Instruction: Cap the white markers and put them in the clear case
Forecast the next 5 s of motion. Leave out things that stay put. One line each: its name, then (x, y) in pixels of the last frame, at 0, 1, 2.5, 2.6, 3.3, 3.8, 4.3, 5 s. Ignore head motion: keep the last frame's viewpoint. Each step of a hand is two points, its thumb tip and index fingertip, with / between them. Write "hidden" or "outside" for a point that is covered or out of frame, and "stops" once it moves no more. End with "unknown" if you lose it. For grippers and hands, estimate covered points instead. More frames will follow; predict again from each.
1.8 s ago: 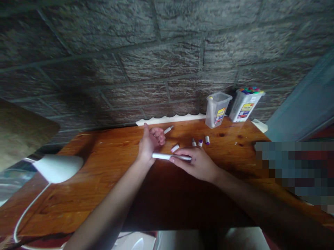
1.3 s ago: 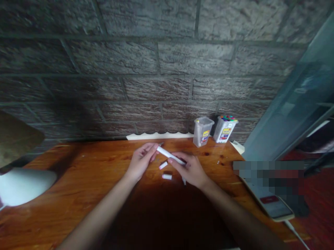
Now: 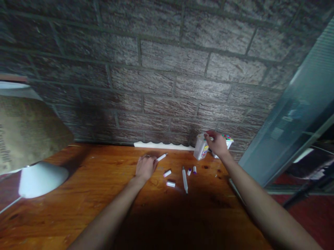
white marker with red tip: (160, 158) (207, 148) (203, 167) (207, 163) (205, 168) (207, 164) (201, 171) (211, 161)
white marker cap: (171, 184) (173, 182) (176, 169) (177, 170) (178, 170) (179, 169) (180, 169) (177, 173)
left hand: (159, 160)/(159, 162) (177, 186)/(178, 183) (177, 169)/(180, 167) (177, 170)/(181, 168) (179, 168)/(182, 171) (181, 166)/(183, 171) (182, 167)/(181, 173) (180, 176)/(181, 173)
right hand: (204, 136)/(204, 136) (201, 156)/(200, 157) (195, 166)/(192, 161) (196, 163)/(193, 160) (192, 169)/(191, 165) (197, 163)/(194, 160) (191, 172)/(189, 166) (199, 159)/(197, 158)

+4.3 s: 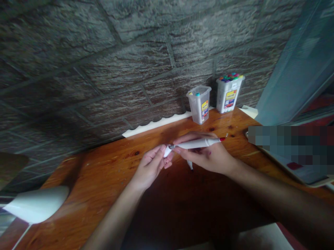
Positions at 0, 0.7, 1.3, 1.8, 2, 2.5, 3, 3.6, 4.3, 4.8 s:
white marker with red tip: (197, 144) (210, 123) (195, 131) (203, 130) (201, 133) (196, 145) (208, 125) (196, 147) (193, 138) (183, 132)
white marker cap: (168, 151) (170, 153) (171, 158) stops
left hand: (167, 147)/(171, 155) (174, 157)/(176, 152) (168, 153)/(168, 155) (165, 149)/(169, 143) (165, 150)/(171, 144) (165, 148)/(171, 155) (164, 145)/(175, 148) (166, 147)/(170, 155) (175, 155)/(176, 148) (170, 151)/(171, 140)
right hand: (180, 152)/(174, 145) (190, 128)/(188, 126) (181, 141)/(183, 143) (182, 140)/(179, 135) (181, 142)/(179, 139) (177, 153)/(172, 146) (188, 131)/(185, 127) (178, 153)/(172, 147) (176, 151)/(177, 145) (177, 147)/(173, 148)

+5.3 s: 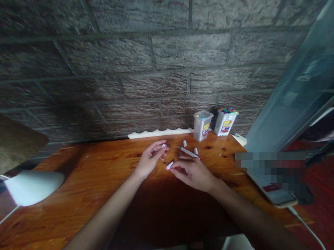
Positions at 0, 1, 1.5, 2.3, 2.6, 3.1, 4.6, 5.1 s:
white marker with red tip: (188, 153) (187, 153) (185, 156) (167, 138) (175, 144) (183, 149) (184, 159) (179, 149)
white marker cap: (170, 165) (170, 165) (170, 165) (168, 170) (198, 137) (195, 140) hidden hidden
white marker cap: (164, 147) (167, 153) (172, 159) hidden hidden hidden hidden hidden
left hand: (167, 149)/(167, 143) (171, 155)/(170, 151) (175, 162)/(176, 158) (165, 147)/(167, 147) (170, 152)/(171, 153) (175, 158)/(176, 157) (176, 158)/(175, 150) (168, 146)/(169, 155)
right hand: (176, 167)/(174, 169) (191, 153)/(187, 151) (190, 156)/(186, 153) (169, 171)/(164, 169) (198, 140)/(195, 135) (196, 143)/(196, 141) (187, 150)/(192, 161) (192, 143)/(191, 146)

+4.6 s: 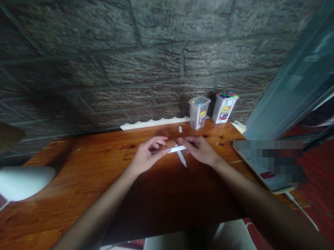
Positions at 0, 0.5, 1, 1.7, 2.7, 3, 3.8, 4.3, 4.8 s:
white marker with red tip: (176, 149) (170, 138) (174, 129) (175, 140) (169, 136) (168, 137) (196, 119) (200, 93) hidden
left hand: (168, 148)/(167, 140) (158, 136)/(160, 145) (157, 134)/(153, 144) (155, 135)/(159, 140) (152, 134)/(153, 131) (151, 134)/(152, 131) (158, 137)/(164, 144) (158, 137)/(164, 144) (166, 145)/(168, 151)
right hand: (179, 139)/(185, 150) (185, 132)/(184, 135) (184, 132)/(182, 137) (178, 144)/(178, 137) (180, 140)/(178, 136) (179, 141)/(178, 138) (193, 121)/(195, 118) (197, 92)/(200, 96) (198, 98)/(197, 100)

